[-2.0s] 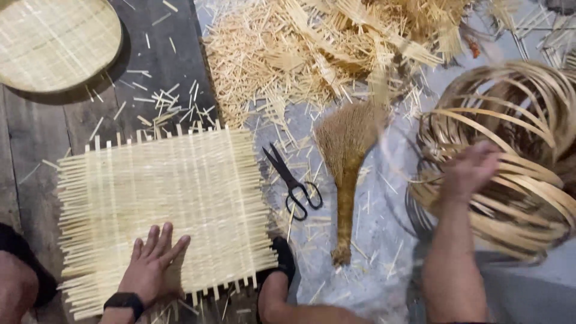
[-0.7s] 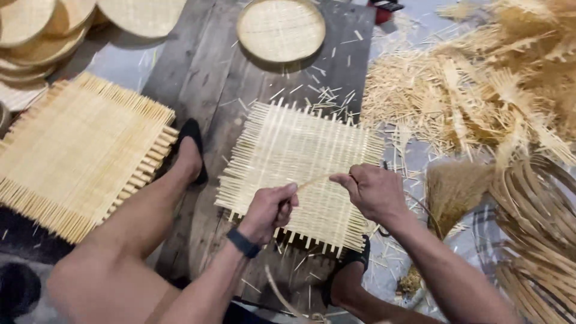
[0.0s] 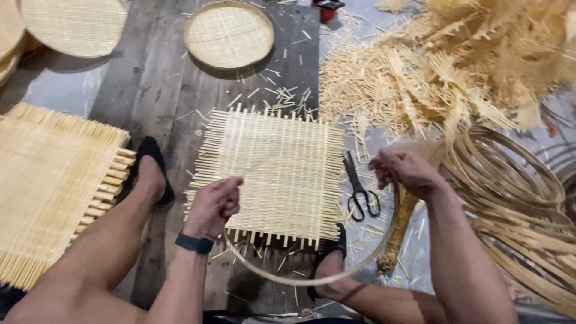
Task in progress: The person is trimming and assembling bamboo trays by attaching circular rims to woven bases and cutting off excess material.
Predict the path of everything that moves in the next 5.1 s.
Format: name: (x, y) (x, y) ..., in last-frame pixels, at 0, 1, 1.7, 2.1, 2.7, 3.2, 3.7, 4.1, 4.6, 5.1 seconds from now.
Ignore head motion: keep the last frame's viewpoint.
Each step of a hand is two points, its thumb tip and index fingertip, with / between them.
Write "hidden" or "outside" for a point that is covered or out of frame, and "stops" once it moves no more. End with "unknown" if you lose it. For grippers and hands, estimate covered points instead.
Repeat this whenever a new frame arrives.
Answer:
thin bamboo hoop: (311, 216) (360, 229) hidden hidden hidden hidden hidden hidden hidden hidden
thin bamboo hoop: hidden hidden hidden hidden (542, 194) outside outside outside outside (517, 250)
bundle of bamboo hoops: (504, 173) (504, 173) (504, 173) (510, 183) (505, 188) (514, 169) stops
left hand: (232, 181)/(240, 182) (300, 252)/(303, 246) (231, 202)/(210, 183) (232, 211)/(221, 197) (227, 218)/(219, 204) (234, 214)/(225, 201) (238, 213)/(230, 201) (244, 212)/(237, 198) (248, 215)/(241, 202) (257, 213)/(250, 200)
right hand: (383, 150)/(374, 166) (431, 149)/(412, 161) outside (500, 210)/(515, 206) (486, 221)/(488, 219) (522, 244)/(532, 231) (551, 239)/(548, 242) outside outside outside/(567, 234)

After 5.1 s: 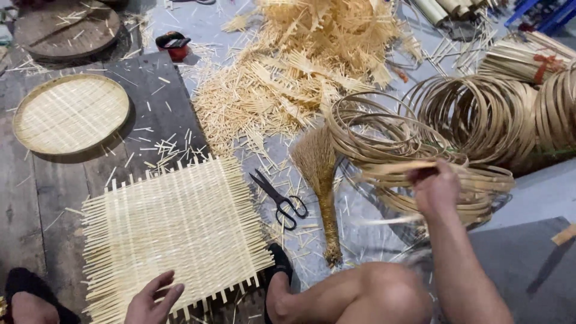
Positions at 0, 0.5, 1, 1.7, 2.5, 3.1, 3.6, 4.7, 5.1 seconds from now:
thin bamboo hoop: (405, 191) (249, 194) (223, 195) (232, 242) (243, 250) (259, 254) (254, 247) (264, 259) (263, 260)
left hand: (181, 283)/(172, 271) (146, 211)/(175, 200) (116, 231)/(133, 239) (134, 217)/(144, 237) (160, 227)/(169, 250) (163, 228)/(173, 253) (161, 234)/(179, 246) (182, 218)/(195, 243) (180, 219)/(193, 238)
right hand: (443, 159)/(428, 160) (324, 138)/(327, 160) (289, 132)/(290, 154) (255, 152)/(254, 167) (207, 194)/(234, 184) (204, 193)/(238, 189) (220, 182)/(243, 176) (207, 195)/(246, 186) (220, 190)/(254, 184)

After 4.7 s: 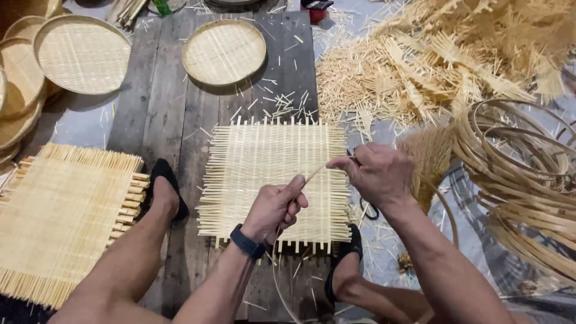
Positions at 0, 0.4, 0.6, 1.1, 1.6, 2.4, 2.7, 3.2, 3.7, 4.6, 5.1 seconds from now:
thin bamboo hoop: (362, 248) (359, 248) (362, 246) (338, 219) (316, 181) (300, 163) (299, 167) (301, 185) (279, 166) (277, 185) (277, 188)
left hand: (299, 179)/(302, 205) (296, 178)/(300, 199) (295, 174)/(294, 200) (266, 178)/(267, 201) (222, 160)/(236, 173) (206, 173)/(226, 169) (213, 179)/(228, 184) (214, 175)/(223, 184) (207, 178)/(215, 173) (227, 193)/(223, 190) (227, 198)/(223, 193)
right hand: (328, 166)/(365, 171) (341, 165)/(374, 171) (336, 161)/(364, 174) (373, 146)/(393, 171) (412, 152)/(388, 159) (385, 161)/(368, 167) (389, 158)/(368, 163) (380, 158)/(387, 183) (350, 170)/(351, 165) (327, 185)/(331, 181) (327, 189)/(331, 185)

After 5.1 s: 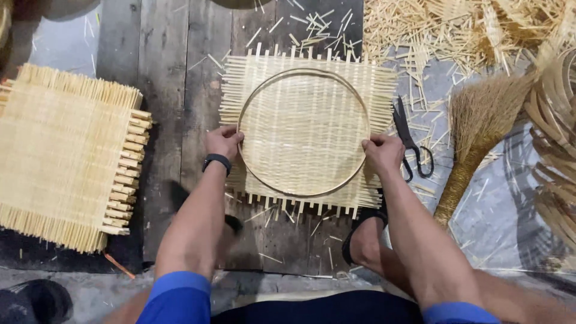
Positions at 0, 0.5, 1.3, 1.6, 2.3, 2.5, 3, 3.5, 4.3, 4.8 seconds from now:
thin bamboo hoop: (303, 132) (305, 133) (312, 120) (312, 120) (308, 139) (304, 139) (301, 143) (302, 146) (304, 146) (298, 150)
square woven bamboo mat: (304, 131) (304, 131) (310, 112) (312, 112) (307, 130) (304, 129) (301, 137) (302, 143) (301, 144) (297, 150)
left hand: (242, 136)/(237, 129) (244, 139)/(240, 133) (278, 85)/(268, 62) (305, 49)/(305, 51) (300, 68)/(304, 64) (301, 68)/(300, 70) (304, 66)/(296, 78) (306, 68)/(289, 80) (267, 72)/(264, 75) (256, 95)/(256, 106)
right hand: (365, 143)/(369, 139) (365, 145)/(370, 142) (289, 178)/(302, 141) (286, 174)/(283, 146) (304, 136)/(307, 128) (318, 71)/(319, 66) (338, 80)/(344, 80) (346, 87)/(348, 103) (280, 67)/(287, 71) (302, 79)/(305, 69)

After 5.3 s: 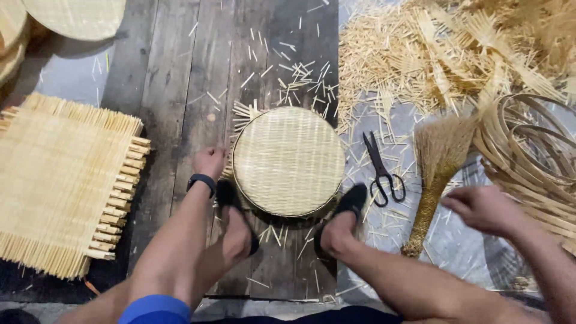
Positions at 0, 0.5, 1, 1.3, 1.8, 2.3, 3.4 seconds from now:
thin bamboo hoop: (288, 162) (294, 165) (309, 162) (299, 167) (295, 176) (299, 166) (290, 166)
square woven bamboo mat: (288, 162) (294, 165) (306, 160) (299, 169) (293, 179) (297, 168) (290, 168)
round wooden mold with two battens: hidden hidden (307, 156) (300, 165) (296, 173) (300, 164) (292, 162)
black scissors: (382, 172) (382, 172) (382, 172) (382, 172) (382, 172) (382, 172) (377, 200)
left hand: (222, 147)/(221, 153) (236, 136)/(235, 145) (223, 123)/(218, 127) (225, 144)/(232, 149) (292, 185)/(267, 160) (280, 182)/(270, 149) (318, 190)/(317, 152)
right hand: (442, 200)/(447, 199) (344, 174)/(348, 181) (397, 148)/(383, 151) (369, 166)/(359, 166) (315, 163)/(317, 142) (321, 174)/(324, 141) (373, 215)/(384, 217)

